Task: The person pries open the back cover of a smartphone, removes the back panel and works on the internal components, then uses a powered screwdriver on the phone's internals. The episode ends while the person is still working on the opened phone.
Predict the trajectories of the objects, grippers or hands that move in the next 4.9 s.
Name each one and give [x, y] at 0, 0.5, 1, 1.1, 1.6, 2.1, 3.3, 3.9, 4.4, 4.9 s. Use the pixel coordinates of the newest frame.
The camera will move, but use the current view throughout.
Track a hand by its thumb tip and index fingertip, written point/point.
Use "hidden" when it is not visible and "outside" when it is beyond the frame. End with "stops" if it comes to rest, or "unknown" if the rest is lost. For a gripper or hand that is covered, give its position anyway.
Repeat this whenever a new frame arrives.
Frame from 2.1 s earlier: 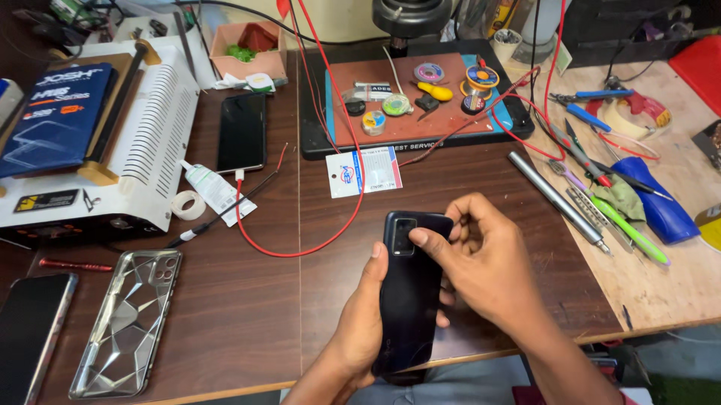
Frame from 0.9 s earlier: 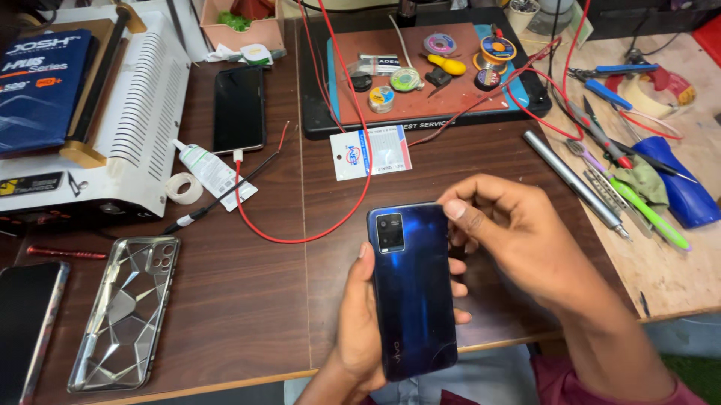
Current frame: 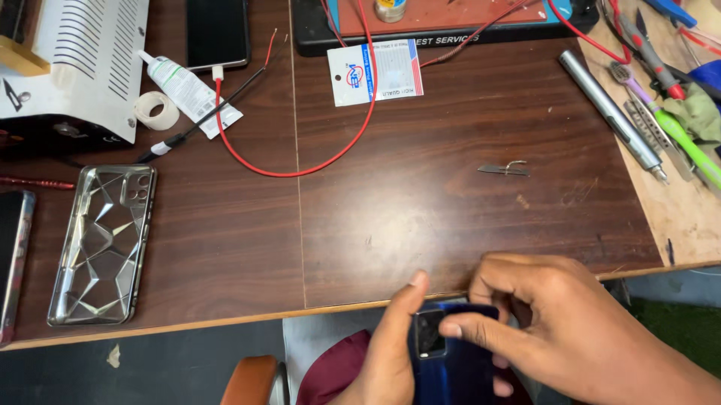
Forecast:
smartphone body: [454, 371] [473, 386] [468, 386] [468, 390] [471, 383] [475, 382] [492, 393] [502, 404] outside outside
blue Vivo back cover: [454, 373] [473, 392] [468, 391] [468, 394] [466, 394] [470, 393] hidden hidden hidden hidden
left hand: [414, 272]/[494, 314] [463, 306]/[511, 354] [464, 320]/[521, 343] [463, 323]/[524, 340] [468, 332]/[527, 348] [470, 332]/[527, 352] [479, 337]/[527, 374] [486, 345]/[542, 403] [478, 323]/[539, 385] [433, 350]/[537, 392]
right hand: [459, 332]/[496, 321] [482, 350]/[515, 366] [485, 375]/[526, 382] [488, 379]/[531, 384] [494, 386]/[556, 391] [496, 386]/[562, 390] outside [540, 397]/outside [528, 392]/outside [519, 404]/outside

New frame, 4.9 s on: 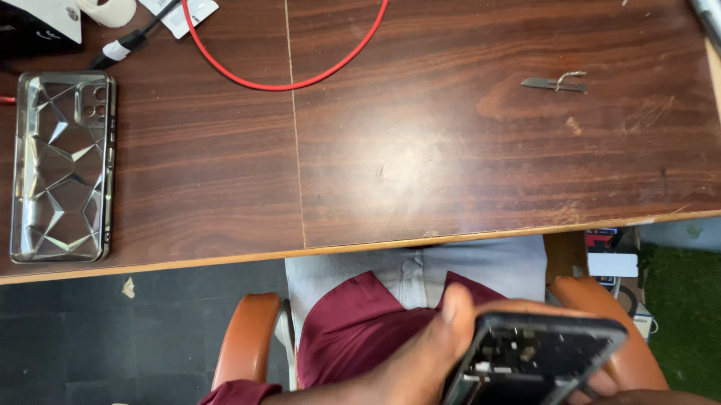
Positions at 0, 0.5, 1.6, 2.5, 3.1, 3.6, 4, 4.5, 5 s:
smartphone body: [530, 366] [510, 364] [491, 224] [477, 191] [438, 146] [442, 105] [432, 115] [441, 129] [457, 199]
blue Vivo back cover: hidden hidden [453, 369] [560, 223] [522, 188] [507, 192] [535, 171] [540, 144] outside
broken blue cover corner piece: hidden hidden [516, 338] [514, 338] [502, 316] [509, 319] [510, 306] [498, 265] [474, 300]
left hand: [459, 301]/[571, 346] [418, 326]/[541, 338] [407, 109]/[571, 200] [431, 95]/[563, 160] [430, 107]/[544, 149] [451, 109]/[556, 173] [461, 121]/[536, 156] [477, 117]/[522, 141] [502, 154]/[531, 148]
right hand: [528, 345]/[544, 359] [521, 360]/[536, 368] [526, 393]/[519, 370] [549, 304]/[560, 293] [527, 239]/[530, 222] [520, 230]/[520, 230] [539, 225]/[538, 218] [563, 180]/[544, 178] outside

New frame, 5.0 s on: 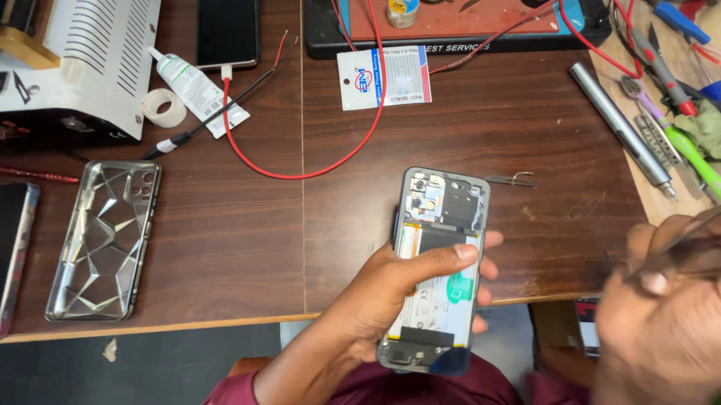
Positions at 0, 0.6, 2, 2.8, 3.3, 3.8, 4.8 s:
smartphone body: [435, 272] [429, 253] [425, 234] [422, 234] [390, 228] stops
blue Vivo back cover: [682, 245] [566, 149] [473, 151] stops
small metal blade: [510, 180] [510, 180] [590, 222] [578, 226] [492, 265] [480, 256] [483, 258]
broken blue cover corner piece: [451, 362] [453, 341] [463, 311] [467, 308] [467, 277] stops
left hand: [466, 238]/[493, 231] [440, 214]/[488, 215] [410, 187]/[474, 185] [416, 202]/[471, 185] [376, 216]/[418, 171] [381, 222]/[413, 171] [402, 228]/[417, 181]
right hand: [700, 200]/[674, 233] [597, 164]/[601, 151] [613, 221]/[596, 212] [583, 238]/[601, 242] [514, 278]/[512, 265] [497, 269]/[504, 254] [498, 269]/[508, 258]

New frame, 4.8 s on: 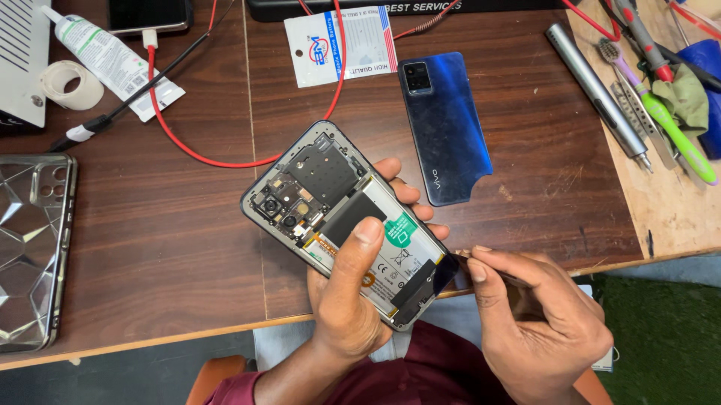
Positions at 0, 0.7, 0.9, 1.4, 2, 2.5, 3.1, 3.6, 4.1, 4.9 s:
smartphone body: [354, 225] [353, 223] [345, 225] [344, 227] [343, 231] [335, 232] [334, 232] [331, 236] [343, 243] [372, 291]
small metal blade: [462, 255] [460, 253] [450, 283] [436, 278] [425, 266] [425, 263] [425, 261] [463, 240] [517, 203] [517, 203]
broken blue cover corner piece: [446, 271] [438, 264] [435, 247] [435, 247] [422, 242] [420, 240] [421, 240] [420, 253] [445, 267] [446, 266]
left hand: [370, 224]/[385, 166] [370, 227]/[381, 159] [366, 226]/[353, 159] [381, 233]/[352, 163] [391, 236]/[354, 172] [383, 224]/[349, 173] [381, 217]/[348, 176] [375, 229]/[348, 177] [344, 233]/[353, 177] [421, 299]/[390, 206]
right hand: [476, 258]/[486, 246] [477, 258]/[486, 245] [460, 287]/[468, 274] [439, 289]/[451, 277] [431, 277]/[441, 275] [430, 269]/[443, 274] [431, 267]/[444, 275] [472, 240]/[479, 235] [475, 259]/[480, 219] [439, 289]/[445, 245]

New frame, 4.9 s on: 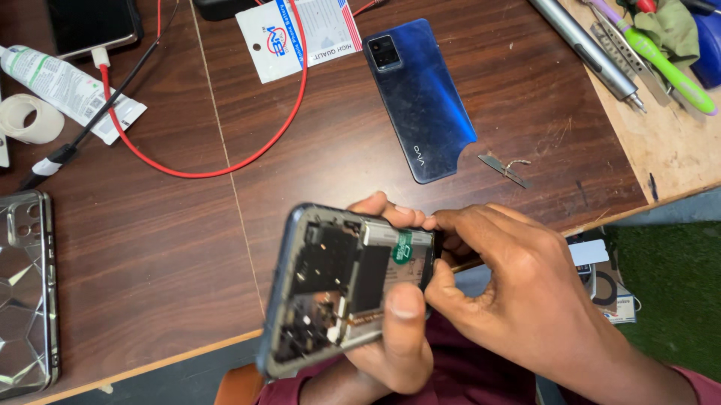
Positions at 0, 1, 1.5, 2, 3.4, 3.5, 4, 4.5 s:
smartphone body: [360, 281] [368, 280] [366, 284] [333, 229] [374, 199] stops
broken blue cover corner piece: [437, 244] [442, 231] [447, 238] [448, 234] [444, 269] [443, 270] hidden hidden
left hand: [411, 283]/[369, 191] [433, 271]/[386, 193] [438, 271]/[387, 186] [322, 233]/[335, 165] [381, 160]/[416, 141] [391, 163]/[421, 143] [391, 159]/[427, 145] [396, 160]/[428, 146]
right hand: [437, 269]/[435, 222] [444, 256]/[440, 208] [458, 239]/[439, 203] [480, 267]/[442, 211] [486, 256]/[438, 245] [490, 260]/[442, 248] [477, 288]/[441, 267] [515, 258]/[483, 239]

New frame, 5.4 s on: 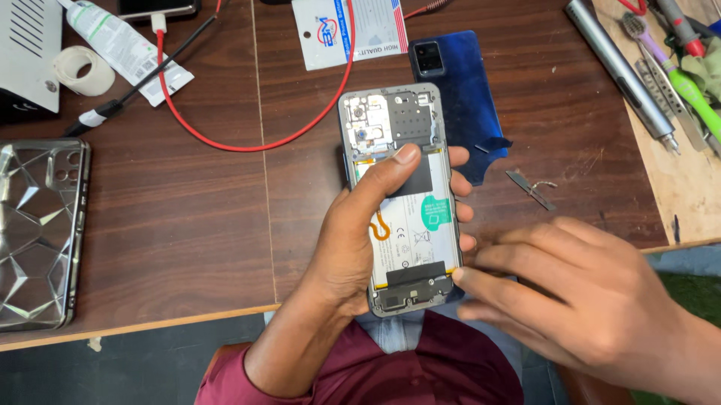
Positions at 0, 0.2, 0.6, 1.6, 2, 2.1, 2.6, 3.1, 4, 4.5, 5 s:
smartphone body: [401, 200] [404, 200] [423, 198] [429, 202] [412, 198] [409, 200] [420, 203] [419, 200] [411, 208] [398, 200] [396, 204]
left hand: [402, 148]/[459, 156] [411, 151]/[462, 158] [443, 159]/[474, 159] [459, 168]/[478, 164] [435, 158]/[462, 154] [433, 160]/[462, 155] [453, 171]/[471, 158] [447, 167]/[471, 158] [424, 154]/[460, 154] [383, 140]/[450, 147] [375, 144]/[447, 150]
right hand: [473, 314]/[471, 270] [465, 306]/[466, 267] [462, 293]/[457, 256] [465, 300]/[471, 268] [460, 283]/[468, 249] [458, 284]/[471, 257] [461, 301]/[472, 268] [476, 299]/[484, 284] [480, 312]/[498, 304] [573, 215]/[600, 205] [570, 164]/[570, 153]

